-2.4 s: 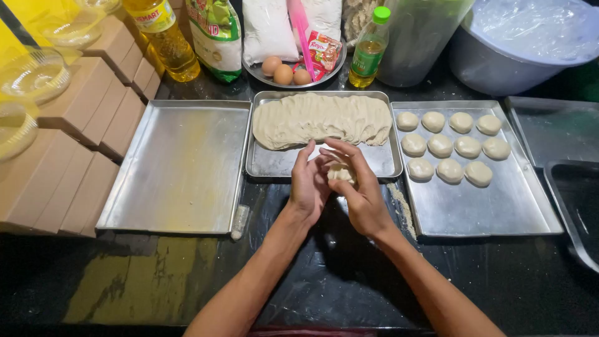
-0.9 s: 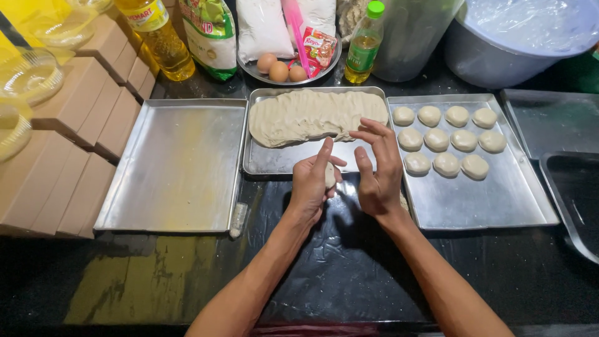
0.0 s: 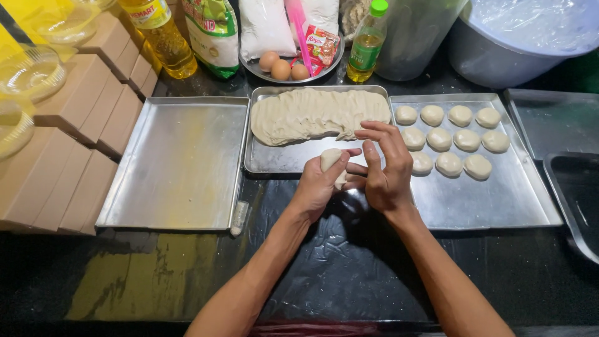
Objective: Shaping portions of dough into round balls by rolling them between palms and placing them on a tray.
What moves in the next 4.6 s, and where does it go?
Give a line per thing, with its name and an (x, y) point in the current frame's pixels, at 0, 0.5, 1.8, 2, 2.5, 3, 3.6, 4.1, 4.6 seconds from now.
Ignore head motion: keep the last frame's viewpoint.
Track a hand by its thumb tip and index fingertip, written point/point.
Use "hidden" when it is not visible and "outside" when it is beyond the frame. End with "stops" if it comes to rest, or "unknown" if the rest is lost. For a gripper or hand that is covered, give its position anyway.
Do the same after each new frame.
small cream-colored dough portion: (333, 166) (327, 171) (327, 171) (322, 177) (325, 179) (325, 175) (324, 172) (306, 170) (326, 171)
left hand: (346, 154)/(360, 152) (313, 139)/(327, 177) (342, 153)/(351, 163) (320, 144)/(335, 179) (334, 162)/(336, 140) (331, 143)/(338, 168) (322, 153)/(332, 147) (300, 137)/(312, 171) (303, 136)/(339, 136)
right hand: (369, 142)/(360, 134) (330, 176)/(325, 157) (368, 136)/(367, 122) (370, 140)/(366, 126) (368, 139)/(366, 130) (375, 132)/(369, 122) (345, 134)/(342, 125) (355, 138)/(346, 115) (319, 186)/(312, 152)

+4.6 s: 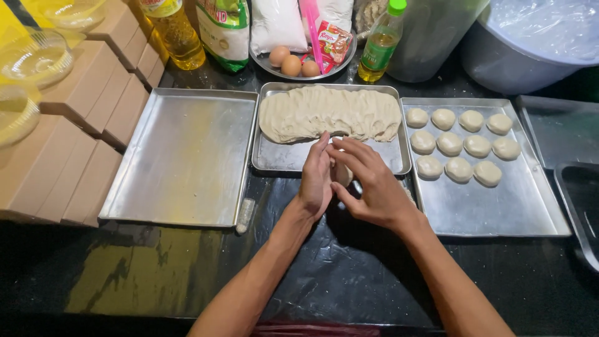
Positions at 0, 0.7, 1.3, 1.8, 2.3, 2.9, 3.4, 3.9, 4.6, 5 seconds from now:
small cream-colored dough portion: (343, 171) (345, 172) (363, 175) (379, 178) (368, 179) (364, 173) (364, 174) (337, 179) (352, 183) (348, 182)
left hand: (322, 134)/(356, 136) (306, 132)/(338, 138) (348, 155)/(391, 153) (366, 160)/(405, 166) (365, 160)/(379, 167) (371, 165)/(380, 157) (375, 169)/(381, 156) (340, 150)/(338, 181) (360, 174)/(364, 148) (354, 146)/(366, 166)
right hand: (335, 186)/(330, 151) (344, 178)/(338, 155) (361, 171)/(370, 126) (401, 145)/(411, 120) (385, 147)/(380, 136) (396, 145)/(385, 136) (392, 144)/(381, 140) (383, 148)/(369, 151) (389, 149)/(380, 142) (375, 156)/(366, 151)

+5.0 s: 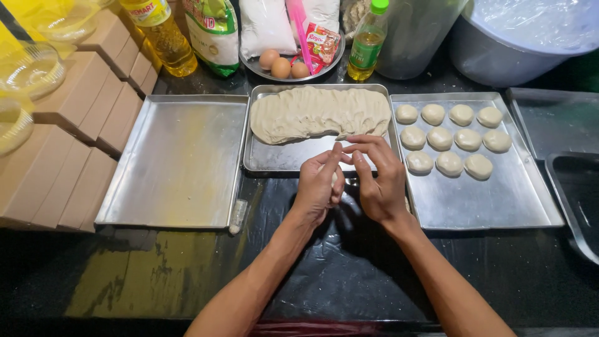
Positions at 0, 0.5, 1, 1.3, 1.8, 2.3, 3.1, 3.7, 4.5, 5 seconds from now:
small cream-colored dough portion: (333, 181) (336, 170) (343, 179) (348, 185) hidden hidden hidden hidden hidden hidden
left hand: (337, 145)/(351, 164) (313, 142)/(348, 144) (334, 144)/(362, 151) (307, 136)/(343, 140) (329, 148)/(374, 148) (291, 142)/(338, 136) (305, 145)/(349, 138) (333, 150)/(382, 163) (320, 147)/(371, 155) (322, 150)/(375, 158)
right hand: (358, 154)/(349, 149) (332, 176)/(329, 155) (368, 146)/(369, 163) (327, 173)/(331, 170) (333, 173)/(342, 126) (321, 186)/(314, 142) (327, 174)/(336, 127) (350, 157)/(358, 117) (343, 160)/(351, 124) (324, 185)/(327, 142)

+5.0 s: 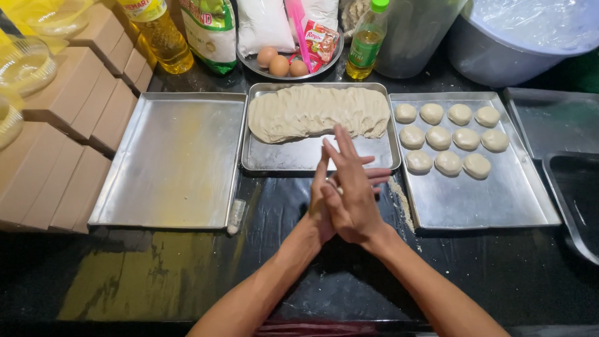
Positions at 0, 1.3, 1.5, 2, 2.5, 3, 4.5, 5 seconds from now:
left hand: (322, 149)/(374, 157) (292, 138)/(342, 135) (335, 154)/(383, 166) (352, 158)/(351, 138) (348, 155)/(342, 136) (339, 147)/(338, 133) (335, 146)/(331, 135) (331, 146)/(332, 136)
right hand: (324, 184)/(327, 141) (301, 206)/(304, 153) (337, 172)/(346, 126) (357, 172)/(351, 145) (344, 177)/(341, 141) (339, 176)/(341, 141) (350, 157)/(342, 146) (345, 160)/(341, 147)

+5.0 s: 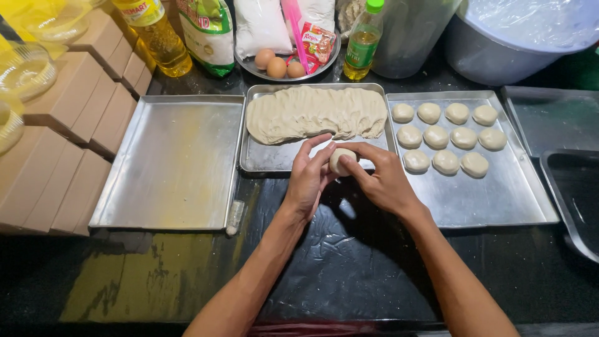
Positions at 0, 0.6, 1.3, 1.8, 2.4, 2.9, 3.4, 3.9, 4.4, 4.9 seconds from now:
left hand: (329, 145)/(330, 135) (324, 143)/(331, 135) (319, 140)/(328, 136) (321, 140)/(335, 139) (311, 139)/(329, 135) (317, 140)/(342, 146) (341, 151)/(348, 146) (335, 147)/(348, 150) (340, 152)/(349, 153) (330, 145)/(342, 149)
right hand: (344, 159)/(339, 146) (336, 168)/(338, 143) (334, 190)/(334, 150) (336, 195)/(332, 150) (336, 175)/(336, 150) (345, 157)/(347, 138) (361, 151)/(349, 139) (347, 163)/(343, 136) (354, 151)/(343, 146) (351, 151)/(347, 143)

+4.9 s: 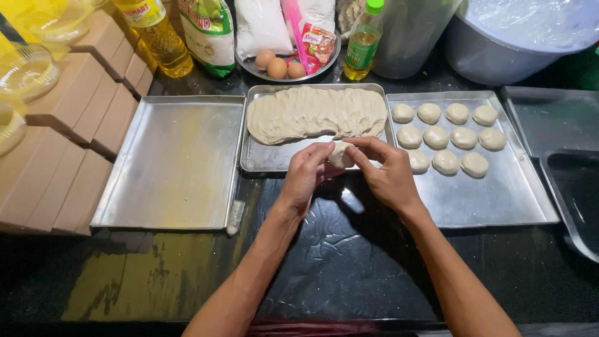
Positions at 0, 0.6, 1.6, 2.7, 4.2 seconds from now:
small cream-colored dough portion: (342, 155) (341, 152) (346, 164) (352, 164) (350, 171)
left hand: (329, 145)/(341, 148) (338, 152)/(341, 143) (349, 164)/(340, 138) (356, 172)/(341, 135) (358, 177)/(341, 134)
right hand: (350, 151)/(345, 142) (360, 145)/(353, 133) (343, 183)/(339, 139) (340, 181)/(339, 144) (339, 182)/(335, 157)

